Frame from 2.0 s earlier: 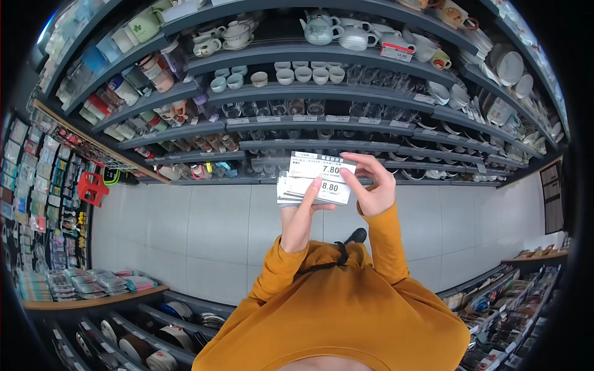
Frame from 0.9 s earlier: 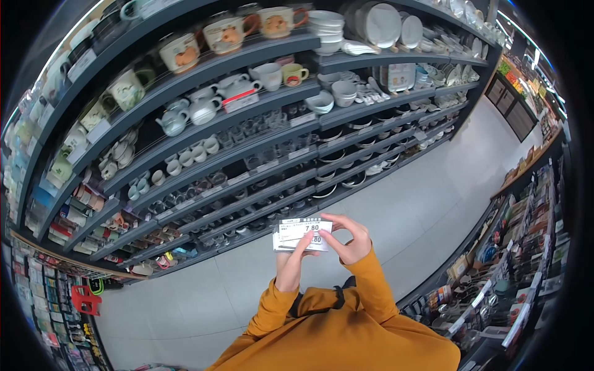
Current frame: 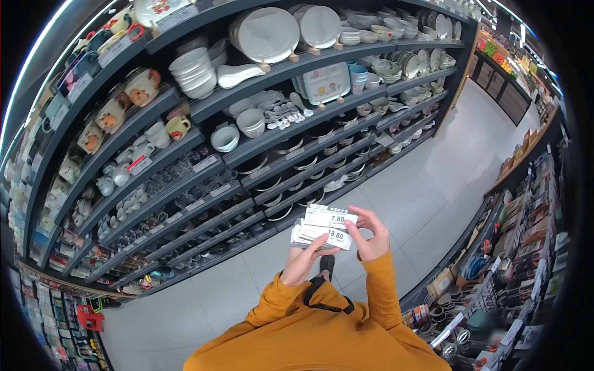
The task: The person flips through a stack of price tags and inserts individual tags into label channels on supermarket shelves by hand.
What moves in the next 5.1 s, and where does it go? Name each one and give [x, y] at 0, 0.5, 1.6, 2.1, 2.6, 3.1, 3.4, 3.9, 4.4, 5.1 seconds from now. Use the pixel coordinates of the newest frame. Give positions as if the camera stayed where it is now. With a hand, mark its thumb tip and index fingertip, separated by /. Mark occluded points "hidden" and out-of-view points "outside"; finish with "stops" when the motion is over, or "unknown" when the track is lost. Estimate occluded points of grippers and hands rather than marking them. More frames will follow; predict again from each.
stack of price tags: [319, 237] [378, 148] [449, 113] [433, 121] [396, 109] [385, 109] [403, 92] [434, 80] stops
7.80 price tag: [330, 218] [382, 140] [440, 111] [422, 119] [392, 104] [394, 100] [420, 65] [401, 31] stops
18.80 price tag: [325, 236] [383, 147] [450, 112] [434, 121] [398, 109] [386, 109] [405, 92] [435, 80] stops
left hand: [325, 237]/[327, 222] [381, 145]/[382, 138] [449, 108]/[445, 107] [433, 116]/[426, 115] [396, 106]/[391, 105] [384, 106]/[379, 106] [402, 89]/[399, 89] [433, 78]/[429, 78] stops
right hand: [348, 224]/[350, 208] [399, 139]/[400, 125] [455, 109]/[452, 97] [438, 112]/[432, 105] [405, 96]/[402, 92] [403, 92]/[399, 88] [423, 57]/[420, 55] [414, 29]/[410, 27] stops

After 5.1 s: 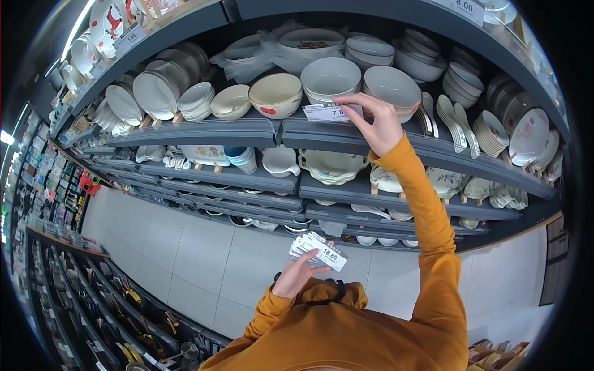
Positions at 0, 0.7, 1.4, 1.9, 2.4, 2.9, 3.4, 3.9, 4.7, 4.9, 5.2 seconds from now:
stack of price tags: [317, 251] [315, 251] [319, 239] [340, 245] [350, 253] [353, 266] [320, 281] [238, 322] [196, 353] [207, 358] [247, 366]
7.80 price tag: [330, 112] [326, 108] [338, 127] stops
18.80 price tag: [323, 252] [320, 252] [326, 238] [352, 234] [365, 243] [368, 257] [336, 272] [253, 314] [207, 347] [218, 351] [259, 360]
left hand: [315, 250]/[323, 239] [312, 250]/[319, 240] [316, 240]/[319, 226] [344, 239]/[348, 229] [354, 247]/[358, 239] [358, 260]/[361, 253] [324, 275]/[329, 268] [240, 318]/[246, 309] [202, 357]/[202, 346] [212, 361]/[214, 350] [251, 367]/[254, 356]
right hand: [347, 109]/[340, 101] [342, 103]/[333, 96] [365, 162]/[363, 144] [373, 240]/[377, 231] [405, 244]/[390, 241] [397, 260]/[386, 257] [376, 275]/[359, 272] [283, 324]/[277, 318] [225, 356]/[230, 348] [238, 362]/[243, 354] [282, 370]/[288, 361]

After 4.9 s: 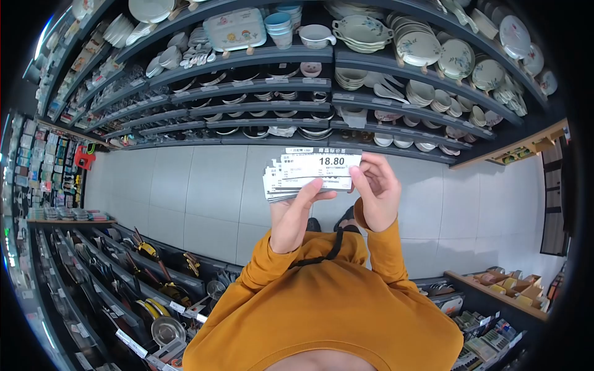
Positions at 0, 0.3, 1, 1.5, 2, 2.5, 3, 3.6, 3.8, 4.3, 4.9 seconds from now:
stack of price tags: [303, 184] [370, 165] [439, 154] [377, 145] [176, 166] [108, 188] [96, 162] [95, 147] [86, 150] [74, 155] [77, 134]
18.80 price tag: [321, 162] [377, 146] [437, 140] [382, 129] [194, 147] [119, 172] [105, 153] [103, 136] [93, 133] [66, 89] [72, 74]
24.00 price tag: hidden hidden hidden hidden [183, 164] [110, 185] [98, 158] [96, 145] [86, 148] [75, 152] [77, 132]
left hand: [314, 183]/[315, 162] [378, 159]/[376, 143] [445, 149]/[441, 135] [384, 140]/[381, 126] [178, 162]/[180, 148] [107, 184]/[107, 175] [96, 159]/[97, 154] [94, 145]/[96, 141] [83, 151]/[86, 146] [72, 155]/[76, 150] [75, 134]/[79, 130]
right hand: [351, 171]/[355, 155] [410, 159]/[412, 144] [467, 153]/[467, 140] [417, 138]/[414, 126] [208, 142]/[208, 130] [118, 164]/[116, 154] [101, 146]/[103, 143] [100, 131]/[101, 129] [89, 131]/[90, 125] [66, 89]/[66, 86] [70, 74]/[71, 72]

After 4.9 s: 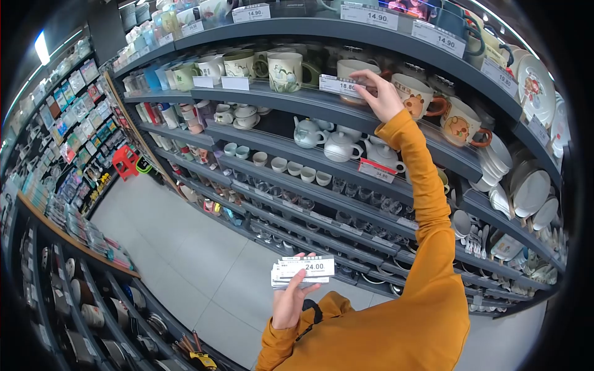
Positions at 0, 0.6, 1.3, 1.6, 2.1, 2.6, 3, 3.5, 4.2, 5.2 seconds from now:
stack of price tags: [303, 272] [251, 276] [272, 316] [319, 353] outside outside outside [344, 365] [273, 294] [207, 218]
18.80 price tag: [342, 86] [338, 100] stops
24.00 price tag: [307, 267] [263, 273] [322, 298] [396, 325] [420, 348] [427, 348] [427, 340] [416, 325] [321, 235] [238, 127]
15.90 price tag: hidden hidden [274, 318] [323, 353] outside outside outside [349, 363] [278, 292] [210, 217]
left hand: [303, 272]/[300, 255] [249, 275]/[256, 262] [273, 318]/[284, 307] [320, 354]/[328, 340] outside/[364, 364] outside/[364, 370] outside/[359, 366] [349, 366]/[349, 350] [274, 292]/[281, 281] [206, 214]/[216, 212]
right hand: [357, 86]/[354, 80] [316, 155]/[321, 146] [324, 320]/[323, 319] [404, 349]/[407, 341] [433, 367]/[440, 350] [440, 367]/[446, 351] [440, 360]/[444, 344] [434, 343]/[435, 326] [335, 253]/[334, 230] [241, 127]/[246, 128]

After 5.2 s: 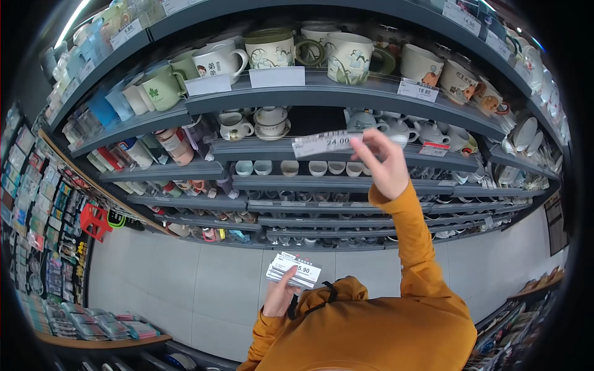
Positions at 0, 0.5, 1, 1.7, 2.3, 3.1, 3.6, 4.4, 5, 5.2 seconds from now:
stack of price tags: [293, 271] [294, 267] [289, 260] [312, 263] [403, 281] [435, 302] [434, 304] [431, 308] [423, 312] [406, 320]
24.00 price tag: [327, 143] [351, 53] [350, 63] [349, 78] stops
15.90 price tag: [297, 268] [298, 264] [292, 258] [316, 260] [406, 278] [512, 238] [526, 229] [524, 226] [496, 232] [450, 256]
45.50 price tag: hidden hidden hidden hidden hidden [438, 302] [437, 304] [434, 307] [426, 310] [411, 318]
left hand: [294, 268]/[296, 257] [293, 265]/[294, 253] [288, 259]/[289, 248] [313, 262]/[311, 254] [412, 280]/[408, 276] [440, 303]/[438, 292] [438, 307]/[436, 296] [435, 310]/[433, 299] [428, 312]/[426, 301] [413, 319]/[411, 306]
right hand: [355, 145]/[352, 144] [375, 66]/[377, 56] [375, 63]/[369, 55] [367, 195]/[369, 188] [420, 284]/[419, 282] [522, 241]/[518, 235] [533, 229]/[533, 218] [534, 223]/[531, 215] [510, 226]/[506, 218] [468, 249]/[461, 247]

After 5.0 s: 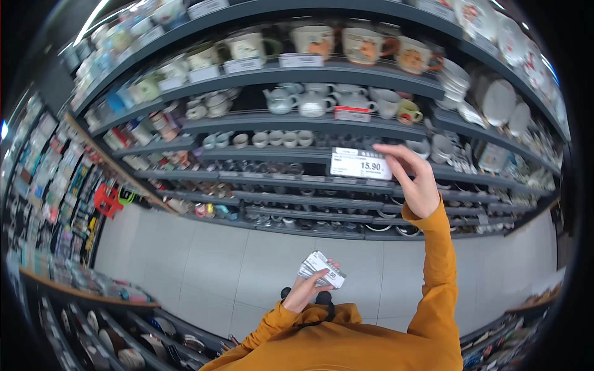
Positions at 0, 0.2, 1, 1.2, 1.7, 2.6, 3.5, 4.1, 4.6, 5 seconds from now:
stack of price tags: [322, 271] [297, 272] [160, 278] [159, 268] [154, 209] [149, 183] [113, 223] [103, 229] [109, 207] [111, 195]
15.90 price tag: [360, 164] [303, 188] [201, 216] [202, 195] [204, 166] hidden hidden hidden hidden hidden
45.50 price tag: [327, 271] [303, 271] [162, 276] [161, 266] [155, 207] [152, 180] [115, 218] [103, 223] [111, 199] [109, 176]
left hand: [325, 271]/[330, 261] [301, 271]/[307, 260] [160, 275]/[165, 273] [159, 266]/[161, 266] [154, 206]/[156, 207] [150, 180]/[152, 182] [113, 221]/[117, 217] [101, 227]/[105, 224] [108, 205]/[111, 202] [108, 194]/[113, 192]
right hand: [391, 161]/[377, 148] [331, 187]/[314, 180] [206, 217]/[209, 215] [207, 197]/[209, 194] [207, 167]/[209, 166] [174, 167]/[174, 171] [118, 218]/[118, 214] [104, 223]/[104, 218] [112, 199]/[113, 194] [111, 175]/[113, 173]

